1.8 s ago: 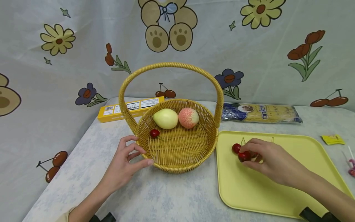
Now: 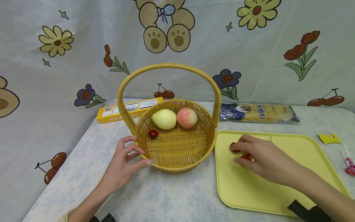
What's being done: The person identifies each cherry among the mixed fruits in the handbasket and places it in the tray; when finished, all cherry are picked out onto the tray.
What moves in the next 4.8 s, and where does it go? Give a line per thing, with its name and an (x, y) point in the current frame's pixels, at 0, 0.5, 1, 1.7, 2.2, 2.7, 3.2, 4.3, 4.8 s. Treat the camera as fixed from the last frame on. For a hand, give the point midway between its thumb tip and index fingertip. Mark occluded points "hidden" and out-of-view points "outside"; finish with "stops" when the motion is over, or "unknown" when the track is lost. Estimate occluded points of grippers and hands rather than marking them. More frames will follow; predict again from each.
red cherry: (153, 134) (153, 134) (153, 134) (153, 134) (154, 135) (154, 136) (161, 135) (194, 137) (231, 139)
right hand: (234, 157) (200, 141) (170, 138) (155, 142) (154, 144) (159, 144) (166, 141) (193, 144) (228, 144)

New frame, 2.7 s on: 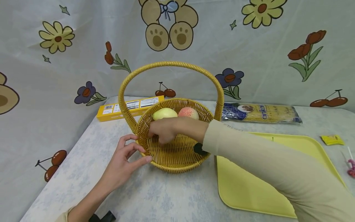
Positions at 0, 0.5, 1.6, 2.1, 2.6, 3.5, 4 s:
red cherry: (155, 135) (162, 134) (196, 137) (234, 140) (266, 149) (277, 162) (274, 163)
right hand: (160, 144) (167, 140) (195, 144) (230, 144) (263, 152) (275, 164) (274, 165)

